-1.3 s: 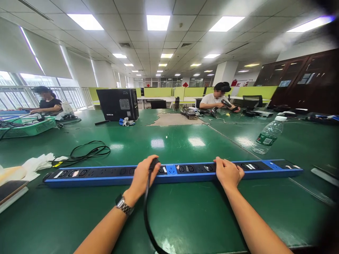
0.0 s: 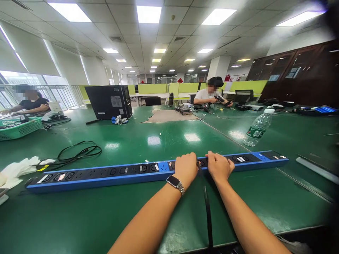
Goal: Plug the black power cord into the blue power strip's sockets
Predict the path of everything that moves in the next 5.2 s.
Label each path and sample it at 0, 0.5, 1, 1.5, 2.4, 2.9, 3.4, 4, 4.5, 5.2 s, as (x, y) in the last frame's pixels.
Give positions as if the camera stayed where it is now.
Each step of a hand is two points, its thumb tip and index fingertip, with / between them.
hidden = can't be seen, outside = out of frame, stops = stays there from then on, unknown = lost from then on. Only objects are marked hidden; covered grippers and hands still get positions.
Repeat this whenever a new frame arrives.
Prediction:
black power cord: (208, 208) (215, 199) (197, 194) (117, 209) (114, 205) (115, 205) (120, 204) (125, 205) stops
left hand: (197, 162)/(192, 160) (195, 163)/(193, 160) (195, 148)/(192, 145) (129, 162)/(128, 161) (132, 169)/(133, 159) (130, 172)/(132, 160) (132, 171)/(134, 162) (133, 172)/(135, 164) (133, 173)/(133, 164) (134, 171)/(133, 166)

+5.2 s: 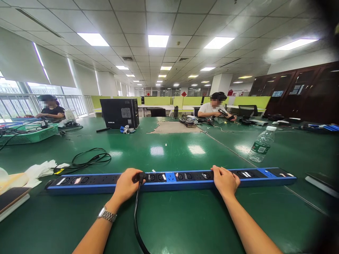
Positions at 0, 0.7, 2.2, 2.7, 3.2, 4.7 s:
black power cord: (136, 212) (171, 204) (183, 209) (183, 210) (182, 210) (222, 203)
left hand: (144, 180)/(143, 175) (165, 169)/(164, 163) unknown
right hand: (214, 167)/(210, 170) (171, 160)/(170, 161) (171, 172)/(171, 173) (171, 173)/(171, 173) (170, 173)/(171, 174) (198, 163)/(200, 167)

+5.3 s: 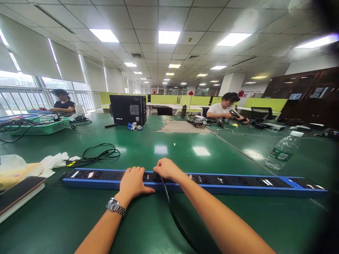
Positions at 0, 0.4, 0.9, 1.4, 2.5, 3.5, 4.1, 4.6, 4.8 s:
black power cord: (171, 208) (160, 213) (209, 209) (199, 213) (247, 221) (163, 213) (183, 206) (201, 211) (202, 212)
right hand: (157, 168)/(157, 172) (153, 172)/(154, 171) (187, 167)/(188, 172) (183, 172)/(183, 175) (209, 173)/(211, 176) (155, 169)/(155, 168) (172, 158)/(173, 160) (183, 172)/(183, 175) (183, 171)/(183, 173)

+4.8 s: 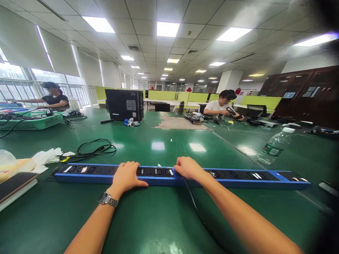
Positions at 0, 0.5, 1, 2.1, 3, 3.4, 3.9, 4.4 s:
black power cord: (195, 205) (243, 207) (240, 211) hidden (195, 209) (241, 207) (239, 213) (198, 206)
right hand: (178, 166)/(178, 168) (207, 165)/(210, 169) (206, 168)/(206, 172) unknown

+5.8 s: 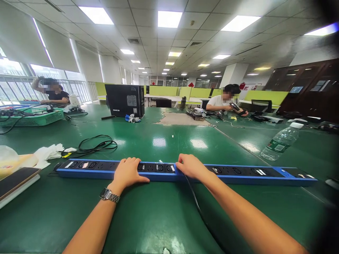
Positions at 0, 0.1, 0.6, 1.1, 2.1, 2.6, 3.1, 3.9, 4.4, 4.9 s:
black power cord: (198, 205) (198, 205) (246, 208) (243, 210) (162, 202) (181, 197) (199, 206) (241, 209) (195, 204) (158, 203)
right hand: (179, 163)/(179, 166) (179, 162)/(180, 165) (208, 160)/(210, 164) (206, 164)/(208, 167) (151, 160)/(151, 161) (163, 150)/(164, 153) (179, 163)/(179, 166) (206, 164)/(209, 168) (173, 155)/(173, 159) (151, 162)/(151, 161)

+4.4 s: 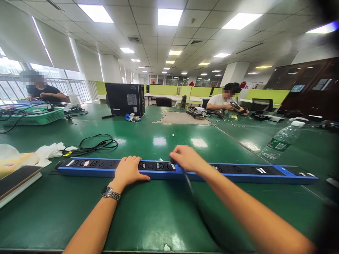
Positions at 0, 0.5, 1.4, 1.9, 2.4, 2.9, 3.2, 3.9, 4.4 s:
black power cord: (195, 201) (158, 200) (208, 201) (199, 204) (245, 205) (248, 208) (241, 203) (160, 202) (186, 196)
right hand: (173, 153)/(174, 157) (151, 160)/(152, 159) (182, 157)/(183, 161) (179, 161)/(180, 164) (208, 159)/(211, 163) (208, 161)/(210, 164) (209, 152)/(211, 156) (151, 159)/(152, 160) (166, 146)/(167, 150)

